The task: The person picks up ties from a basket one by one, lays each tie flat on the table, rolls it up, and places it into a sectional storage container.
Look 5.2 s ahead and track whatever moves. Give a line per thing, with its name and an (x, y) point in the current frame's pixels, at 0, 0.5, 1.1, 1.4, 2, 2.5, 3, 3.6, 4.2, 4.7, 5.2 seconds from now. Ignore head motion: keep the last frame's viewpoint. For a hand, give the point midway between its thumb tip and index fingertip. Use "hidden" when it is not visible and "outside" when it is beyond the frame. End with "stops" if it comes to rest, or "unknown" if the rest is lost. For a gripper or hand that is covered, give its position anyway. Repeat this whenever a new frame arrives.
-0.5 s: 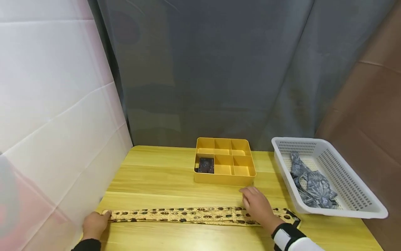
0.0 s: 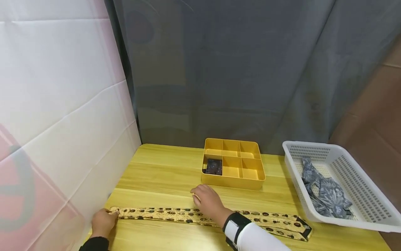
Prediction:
yellow patterned tie: (200, 218) (213, 215) (213, 217) (213, 217) (215, 218) (218, 218) (222, 218) (224, 219) stops
left hand: (117, 214) (117, 215) (118, 213) (118, 211) (135, 194) (164, 204) (172, 212) (161, 209) (154, 216) stops
right hand: (196, 195) (181, 206) (170, 213) (168, 213) (167, 213) (168, 212) (171, 209) (172, 217) (172, 218) (176, 220) (181, 224)

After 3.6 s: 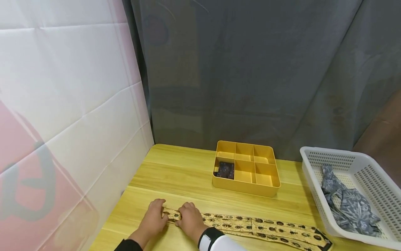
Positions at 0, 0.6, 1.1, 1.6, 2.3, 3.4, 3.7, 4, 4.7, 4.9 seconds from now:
yellow patterned tie: (235, 224) (235, 225) (237, 224) (237, 224) (234, 224) (245, 224) stops
left hand: (171, 209) (164, 217) (163, 217) (162, 218) (161, 209) (196, 217) (201, 220) (200, 223) (190, 220) (187, 220)
right hand: (182, 219) (182, 220) (186, 222) (191, 226) (187, 224) (193, 219) (197, 217) (205, 224) stops

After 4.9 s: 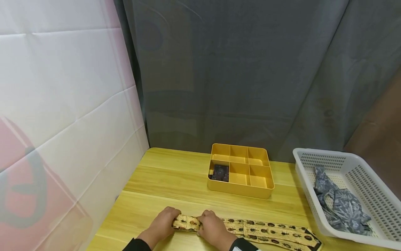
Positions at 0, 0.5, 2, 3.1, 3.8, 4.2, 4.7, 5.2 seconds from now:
yellow patterned tie: (241, 227) (238, 227) (235, 229) (242, 229) (238, 230) (239, 229) (236, 227) (232, 227)
left hand: (183, 224) (181, 224) (190, 222) (203, 226) (191, 227) (190, 228) (187, 224) (185, 218)
right hand: (202, 228) (201, 228) (189, 228) (206, 231) (208, 232) (209, 232) (206, 228) (200, 227)

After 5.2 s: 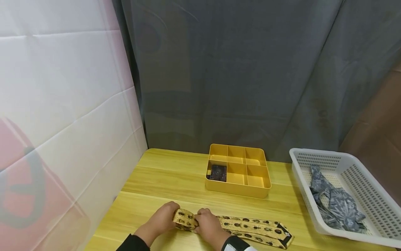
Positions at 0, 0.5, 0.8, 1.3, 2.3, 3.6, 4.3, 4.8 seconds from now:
left hand: (183, 218) (197, 216) (206, 223) (210, 223) (195, 226) (190, 221) (199, 214) (208, 221)
right hand: (198, 227) (198, 226) (203, 226) (206, 225) (212, 228) (204, 225) (201, 228) (205, 220)

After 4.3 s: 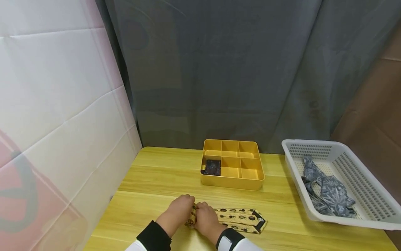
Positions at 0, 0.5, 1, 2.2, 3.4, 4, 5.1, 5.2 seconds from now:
yellow patterned tie: (224, 218) (231, 218) (233, 217) (204, 217) (195, 214) (195, 214) (207, 214) (206, 214)
left hand: (195, 209) (204, 215) (207, 214) (196, 219) (189, 214) (193, 208) (208, 214) (206, 215)
right hand: (198, 222) (201, 215) (203, 214) (211, 221) (203, 221) (200, 220) (209, 213) (211, 213)

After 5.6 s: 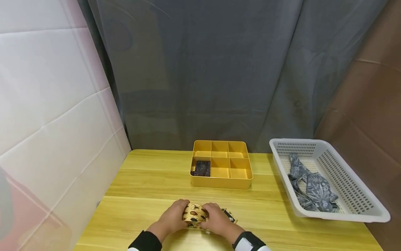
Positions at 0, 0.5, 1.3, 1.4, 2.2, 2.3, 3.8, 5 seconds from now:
yellow patterned tie: (195, 215) (195, 216) (192, 217) (192, 216) (198, 214) (199, 215) (205, 217) (201, 217)
left hand: (193, 215) (192, 219) (191, 219) (192, 217) (198, 211) (198, 211) (201, 220) (199, 220)
right hand: (204, 218) (207, 220) (204, 221) (203, 222) (199, 213) (198, 212) (213, 219) (212, 220)

